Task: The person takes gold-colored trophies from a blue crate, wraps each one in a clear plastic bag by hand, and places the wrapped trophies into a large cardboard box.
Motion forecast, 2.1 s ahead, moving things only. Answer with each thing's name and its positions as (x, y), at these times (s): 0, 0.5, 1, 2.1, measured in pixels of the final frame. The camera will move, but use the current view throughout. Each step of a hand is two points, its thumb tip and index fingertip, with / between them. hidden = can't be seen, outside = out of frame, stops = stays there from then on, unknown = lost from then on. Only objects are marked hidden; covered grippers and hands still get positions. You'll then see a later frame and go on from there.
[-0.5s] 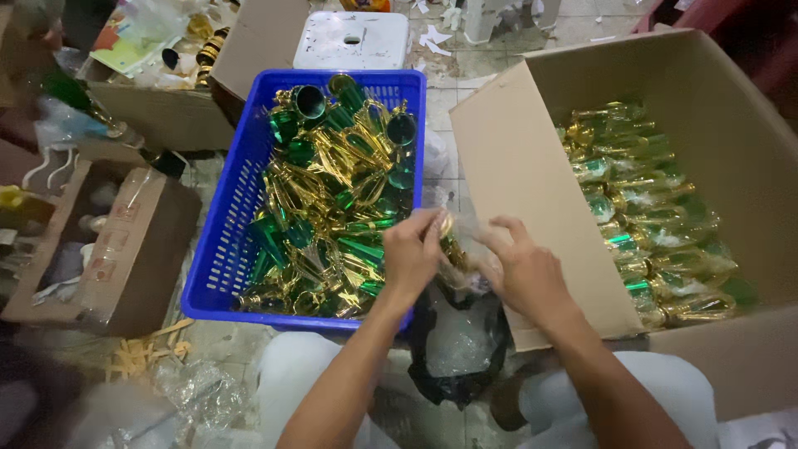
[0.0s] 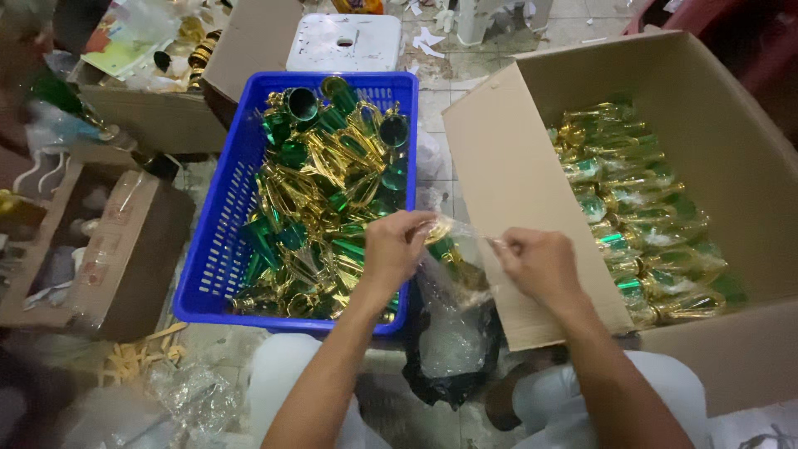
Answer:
green and gold trophy: (454, 262) (474, 287) (497, 293) (491, 345)
clear plastic bag: (459, 258) (479, 273) (487, 278) (497, 345)
left hand: (428, 228)/(437, 216) (420, 264)/(423, 252) (405, 258)/(410, 255) (495, 309)/(494, 268)
right hand: (503, 244)/(504, 249) (544, 257)/(536, 248) (554, 274)/(577, 303) (480, 264)/(492, 298)

